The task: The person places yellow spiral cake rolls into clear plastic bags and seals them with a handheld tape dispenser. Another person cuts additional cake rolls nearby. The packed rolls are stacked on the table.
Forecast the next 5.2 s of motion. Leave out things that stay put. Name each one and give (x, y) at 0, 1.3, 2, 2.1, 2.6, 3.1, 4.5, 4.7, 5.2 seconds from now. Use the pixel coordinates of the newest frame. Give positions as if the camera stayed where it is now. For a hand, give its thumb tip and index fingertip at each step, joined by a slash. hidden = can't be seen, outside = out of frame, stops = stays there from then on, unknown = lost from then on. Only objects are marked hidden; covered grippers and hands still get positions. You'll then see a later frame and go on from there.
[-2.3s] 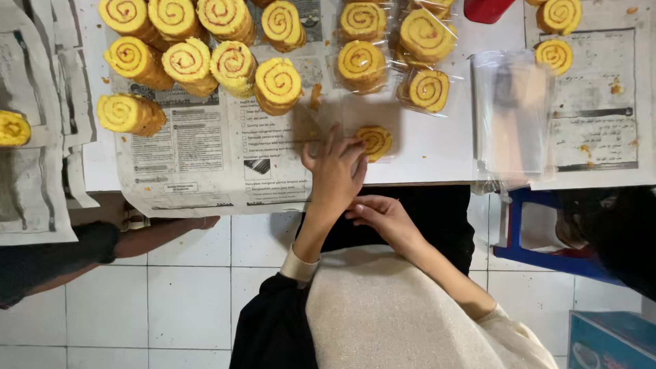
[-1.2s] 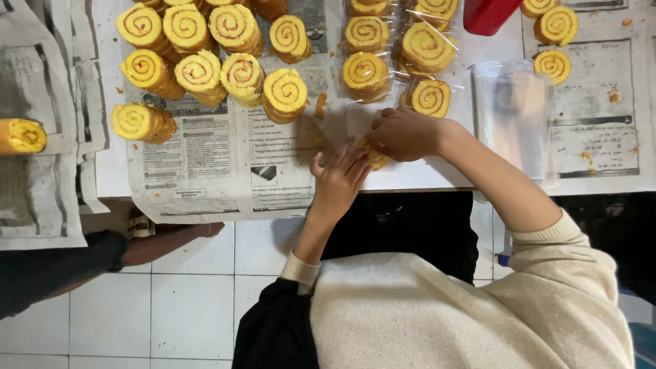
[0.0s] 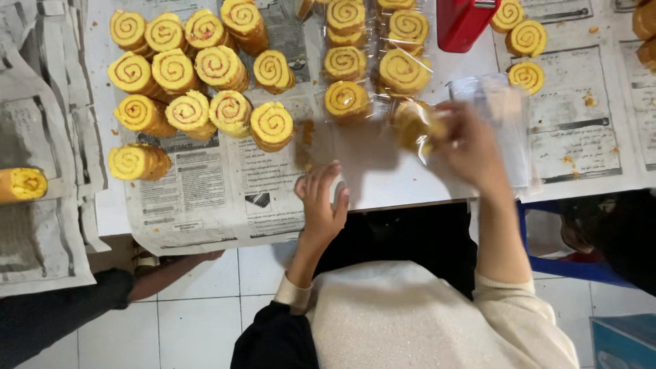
wrapped yellow spiral cake slice: (418, 129) (416, 121) (415, 120) (415, 120) (415, 119) (415, 119) (422, 101) (421, 102) (412, 101)
yellow spiral cake slice: (271, 68) (271, 68) (270, 75) (272, 71) (315, 170) stops
left hand: (346, 189)/(341, 166) (389, 172)/(383, 134) (338, 179)/(353, 162) (338, 178)/(353, 160) (276, 219)/(300, 210) (305, 188)/(309, 179) (408, 119)/(423, 106) (409, 124)/(423, 108) (410, 121)/(414, 111)
right hand: (435, 142)/(439, 108) (417, 130)/(431, 104) (276, 91)/(264, 67) (278, 94)/(267, 67) (327, 190)/(304, 154) (356, 175)/(347, 153) (426, 126)/(437, 108) (423, 127)/(431, 112) (407, 125)/(416, 103)

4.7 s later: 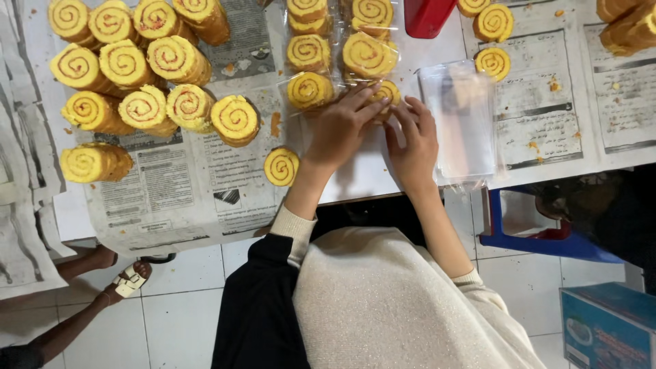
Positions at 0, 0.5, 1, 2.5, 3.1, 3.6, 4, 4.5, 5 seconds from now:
wrapped yellow spiral cake slice: (383, 96) (374, 97) (366, 95) (367, 87) stops
clear plastic bag: hidden hidden hidden hidden (459, 119) (458, 121) (346, 175) stops
left hand: (375, 118)/(388, 102) (374, 116)/(377, 106) (321, 95)/(329, 68) outside outside (375, 163)/(387, 135) (348, 208)/(348, 190) (356, 202)/(347, 189) (351, 194)/(340, 184)
right hand: (388, 122)/(395, 106) (373, 119)/(379, 98) (361, 118)/(357, 99) (386, 137)/(406, 105) (430, 158)/(450, 141) (435, 154)/(445, 147) (361, 187)/(359, 185) (304, 186)/(273, 171) (306, 186)/(277, 175)

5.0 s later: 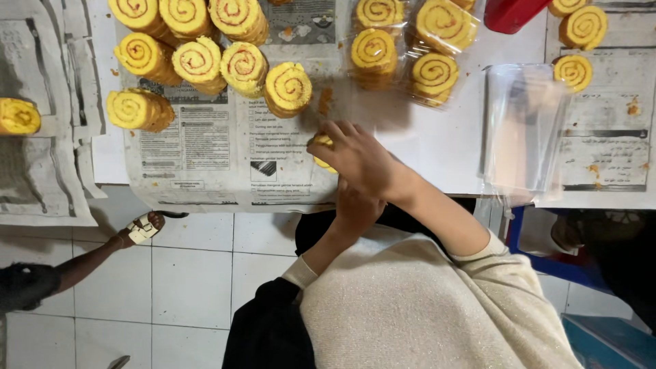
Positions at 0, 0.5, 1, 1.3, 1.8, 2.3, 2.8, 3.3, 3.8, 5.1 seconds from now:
yellow spiral cake slice: (326, 152) (391, 151) (394, 155) (398, 154) (399, 149) (395, 157) (394, 156) (393, 155) (407, 146) (412, 148)
clear plastic bag: (385, 164) (385, 159) (389, 161) (398, 160) (399, 151) (395, 155) (397, 152) (393, 152) (407, 146) (412, 148)
left hand: (390, 184)/(380, 172) (396, 212)/(385, 179) (384, 193)/(384, 189) (388, 172)/(385, 166) (385, 140)/(383, 137) (388, 185)/(396, 166) (393, 182)/(398, 161) (384, 167)/(395, 156) (399, 158)/(405, 156) (408, 158)/(409, 159)
right hand: (346, 167)/(321, 151) (388, 174)/(387, 129) (392, 178)/(395, 136) (419, 186)/(424, 152) (392, 174)/(387, 160) (410, 177)/(399, 168) (408, 135)/(413, 129) (404, 166)/(402, 164) (479, 112)/(473, 110) outside/(529, 16)

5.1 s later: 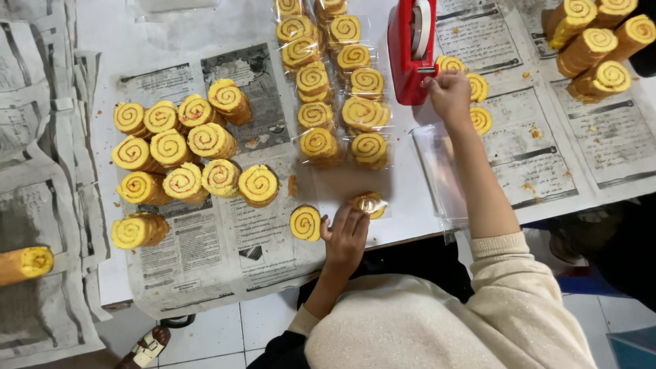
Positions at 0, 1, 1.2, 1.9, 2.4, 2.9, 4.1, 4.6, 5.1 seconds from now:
yellow spiral cake slice: (369, 206) (365, 202) (366, 204) (365, 205) (385, 167) (369, 146) (372, 141) stops
clear plastic bag: (369, 206) (365, 202) (366, 204) (365, 205) (385, 167) (369, 146) (372, 141) stops
left hand: (368, 214)/(369, 215) (371, 219)/(367, 213) (369, 224)/(368, 213) (367, 230)/(371, 216) (361, 231)/(356, 212) (368, 234)/(366, 215) (366, 233)/(366, 217) (369, 230)/(369, 215) (370, 230)/(371, 217)
right hand: (425, 78)/(428, 89) (371, 208)/(370, 207) (370, 210)/(370, 208) (372, 203)/(376, 181) (398, 166)/(408, 154) (361, 170)/(370, 153) (366, 161)/(371, 144) (383, 170)/(400, 141) (433, 188)/(438, 188)

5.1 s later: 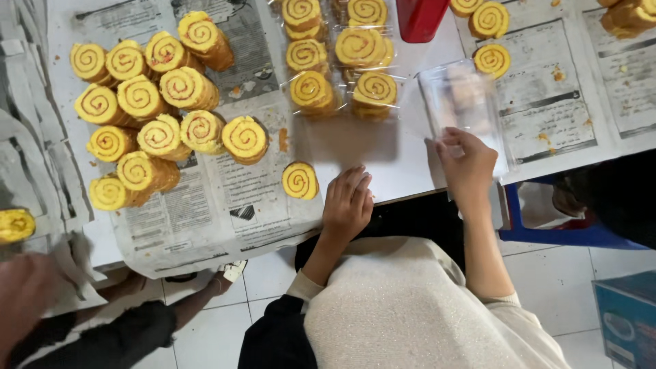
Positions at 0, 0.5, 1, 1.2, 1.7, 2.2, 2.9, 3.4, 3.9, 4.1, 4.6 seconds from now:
yellow spiral cake slice: (299, 180) (299, 180) (300, 180) (300, 183) (296, 181) (321, 179) (359, 166) stops
clear plastic bag: (458, 115) (347, 182) (338, 182) (340, 184) (346, 184) (353, 182) (359, 178) (360, 177) (363, 183) (365, 182) (360, 168)
left hand: (369, 190)/(371, 175) (339, 205)/(338, 189) (319, 193)/(282, 162) (319, 197)/(278, 164) (309, 201)/(271, 162) (335, 196)/(307, 160) (360, 195)/(341, 163) (329, 189)/(285, 164) (365, 209)/(364, 203) (356, 193)/(356, 192) (345, 174)/(346, 172)
right hand: (439, 143)/(444, 143) (357, 181)/(364, 170) (350, 179)/(348, 158) (356, 180)/(347, 168) (366, 182)/(356, 175) (364, 183)/(352, 172) (371, 171)/(371, 149) (408, 155)/(401, 142) (391, 203)/(377, 188) (381, 205)/(378, 190) (368, 159)/(373, 157)

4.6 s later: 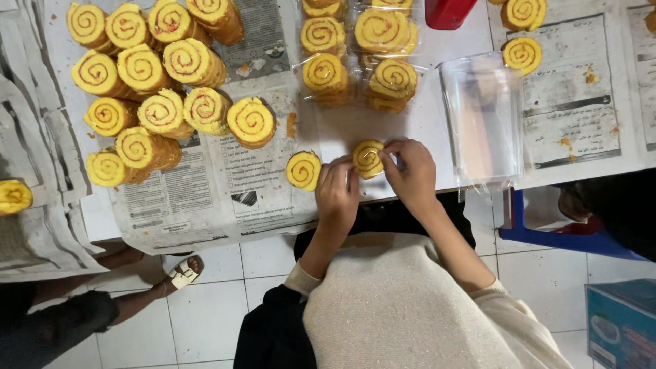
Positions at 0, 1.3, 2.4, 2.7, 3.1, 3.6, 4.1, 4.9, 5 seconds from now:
left hand: (354, 166)/(355, 164) (373, 188)/(379, 168) (361, 171)/(374, 156) (366, 166)/(376, 154) (368, 164)/(378, 154) (367, 168)/(376, 155) (368, 163)/(375, 157) (371, 164)/(377, 163) (370, 164)/(378, 163)
right hand: (380, 152)/(384, 150) (375, 150)/(373, 146) outside outside outside (465, 2)/(461, 7) (380, 152)/(383, 151) (381, 150)/(404, 111) (383, 148)/(400, 114)

